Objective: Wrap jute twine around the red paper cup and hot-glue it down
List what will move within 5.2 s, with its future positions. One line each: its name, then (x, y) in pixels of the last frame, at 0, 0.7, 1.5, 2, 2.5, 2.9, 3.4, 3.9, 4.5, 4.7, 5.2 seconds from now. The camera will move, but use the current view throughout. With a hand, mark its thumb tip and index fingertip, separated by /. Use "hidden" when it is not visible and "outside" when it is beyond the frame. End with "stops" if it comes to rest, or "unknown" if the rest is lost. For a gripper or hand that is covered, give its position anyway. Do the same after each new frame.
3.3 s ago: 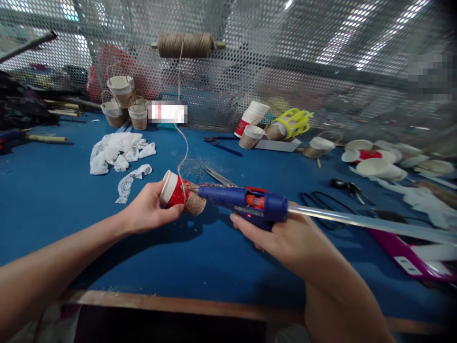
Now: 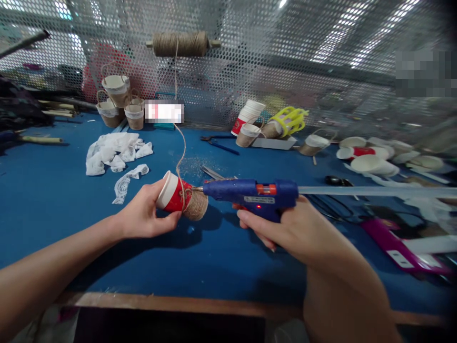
red paper cup partly wrapped in twine: (183, 197) (183, 197) (181, 195) (184, 196) (185, 198) (188, 202) (190, 209) (190, 212) stops
blue hot glue gun: (257, 196) (258, 197) (250, 207) (256, 193) (251, 166) (243, 160) (242, 172) stops
jute twine strand: (184, 150) (184, 150) (184, 150) (184, 150) (184, 150) (184, 150) (185, 154) (199, 148) (202, 150) (202, 151) (198, 155)
left hand: (179, 212)/(182, 202) (180, 211)/(183, 200) (180, 209)/(180, 200) (180, 211)/(181, 203) (181, 212)/(181, 203) (184, 215)/(184, 207) (184, 222)/(181, 217) (188, 226)/(182, 213) (190, 231)/(187, 217) stops
right hand: (236, 211)/(247, 226) (237, 213)/(247, 228) (233, 223)/(244, 234) (236, 209)/(245, 223) (238, 178)/(240, 183) (240, 160)/(244, 172) (179, 175)/(178, 186) (206, 178)/(208, 182) (206, 179)/(208, 183) (205, 180)/(207, 184) (200, 185)/(203, 189)

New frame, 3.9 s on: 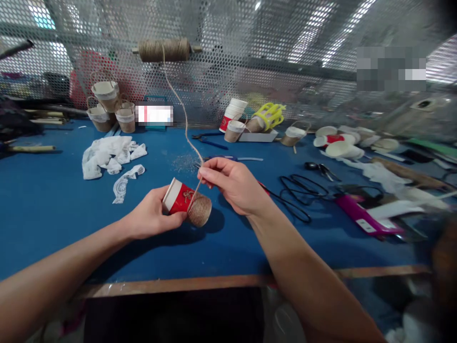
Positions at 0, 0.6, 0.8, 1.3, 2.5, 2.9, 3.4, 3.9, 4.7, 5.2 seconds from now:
jute twine strand: (191, 144) (193, 146) (193, 147) (189, 151) (186, 152) (187, 150) stops
left hand: (187, 216)/(181, 205) (189, 219)/(185, 208) (187, 220)/(184, 208) (188, 219)/(184, 208) (186, 215)/(182, 208) (186, 215)/(181, 214) (189, 213)/(187, 207) (187, 213)/(187, 205) (184, 215)/(183, 215) (190, 208)/(188, 202)
right hand: (199, 170)/(201, 174) (199, 172)/(201, 176) (198, 174)/(200, 177) (195, 178)/(198, 182) (191, 181)/(193, 186) (194, 180)/(196, 190) (196, 178)/(200, 185) (198, 176)/(200, 183) (194, 178)/(196, 184) (195, 182)/(197, 185)

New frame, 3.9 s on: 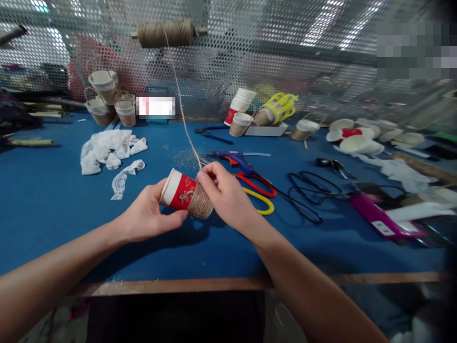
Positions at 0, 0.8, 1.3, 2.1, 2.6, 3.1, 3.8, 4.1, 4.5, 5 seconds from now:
red paper cup partly wrapped in twine: (187, 193) (187, 196) (187, 193) (181, 195) (202, 220) (225, 288) (199, 216) (191, 199) (187, 196) (180, 186)
blue hot glue gun: (234, 158) (234, 158) (234, 158) (234, 158) (234, 158) (234, 158) (234, 158) (234, 158) (248, 132) (243, 172)
jute twine strand: (190, 142) (188, 144) (191, 144) (180, 148) (190, 148) (193, 124) (167, 145) stops
left hand: (188, 212)/(188, 203) (185, 213)/(183, 213) (191, 207)/(189, 199) (184, 206)/(182, 201) (198, 237)/(199, 245) (215, 320)/outside (202, 235)/(202, 227) (196, 215)/(191, 210) (190, 213)/(187, 205) (183, 199)/(182, 193)
right hand: (199, 172)/(202, 180) (195, 175)/(198, 181) (197, 179)/(198, 182) (189, 184)/(189, 186) (234, 147)/(231, 152) (188, 108)/(178, 106) (204, 166)/(199, 162) (233, 155)/(233, 152) (240, 153)/(243, 151) (228, 191)/(242, 201)

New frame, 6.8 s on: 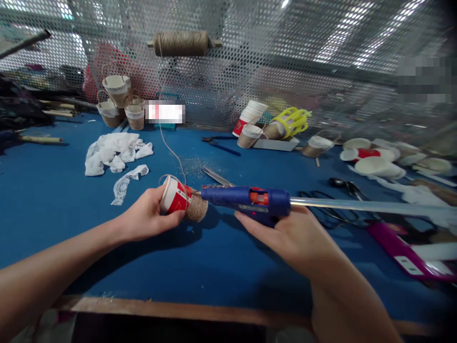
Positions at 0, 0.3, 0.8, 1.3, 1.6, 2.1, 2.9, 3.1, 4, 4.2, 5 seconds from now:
blue hot glue gun: (253, 202) (253, 208) (252, 212) (260, 203) (262, 204) (261, 202) (263, 200) (262, 199) (265, 201) (259, 207) (262, 208)
right hand: (243, 212)/(246, 229) (238, 216)/(241, 231) (243, 219)/(238, 230) (247, 210)/(244, 223) (252, 213)/(239, 220) (254, 210)/(239, 216) (247, 208)/(246, 219) (248, 207)/(250, 221) (246, 211)/(266, 233) (245, 215)/(253, 235) (248, 226)/(239, 226)

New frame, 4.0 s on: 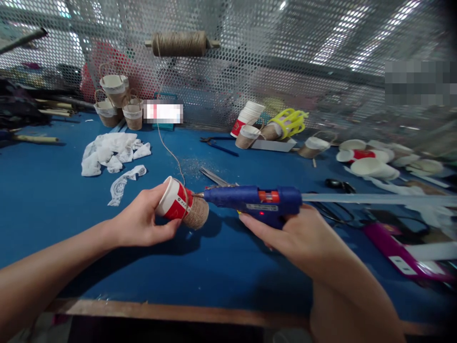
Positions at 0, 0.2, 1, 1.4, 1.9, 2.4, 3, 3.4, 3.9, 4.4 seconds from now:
red paper cup partly wrapped in twine: (184, 204) (181, 201) (180, 200) (180, 200) (182, 204) (182, 204) (182, 205) (182, 198) (183, 197) (192, 219)
blue hot glue gun: (261, 202) (256, 208) (259, 208) (261, 205) (262, 198) (260, 197) (258, 197) (262, 169) (241, 163) (245, 178)
left hand: (178, 219)/(181, 211) (178, 214)/(179, 205) (177, 215)/(178, 206) (178, 214)/(179, 204) (177, 219)/(180, 211) (177, 219)/(179, 213) (177, 218)/(178, 212) (178, 212)/(177, 203) (180, 212)/(179, 200) (185, 239)/(190, 241)
right hand: (243, 212)/(263, 234) (242, 216)/(249, 236) (245, 227)/(236, 226) (240, 217)/(257, 234) (239, 213)/(264, 236) (239, 211)/(263, 230) (238, 213)/(266, 232) (247, 180)/(248, 193) (242, 165)/(252, 179) (185, 190)/(179, 206)

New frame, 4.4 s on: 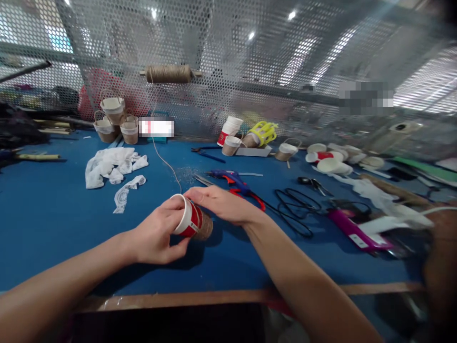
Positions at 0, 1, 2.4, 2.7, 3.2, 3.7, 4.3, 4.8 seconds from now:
red paper cup partly wrapped in twine: (191, 218) (190, 220) (190, 221) (190, 220) (188, 220) (187, 220) (182, 205) (179, 199)
jute twine strand: (171, 169) (199, 170) (185, 181) (184, 183) (180, 184) (179, 184) (170, 166) (170, 166)
left hand: (187, 236)/(191, 236) (191, 230)/(186, 220) (188, 236)/(188, 223) (188, 234)/(189, 221) (190, 226)/(186, 219) (191, 224)/(185, 220) (181, 217)/(181, 211) (182, 206)/(181, 197)
right hand: (184, 193)/(179, 208) (209, 183)/(214, 186) (192, 193)/(198, 197) (191, 195)/(196, 198) (187, 197)/(192, 199) (186, 197)/(191, 200) (196, 190)/(189, 202) (185, 216)/(187, 188)

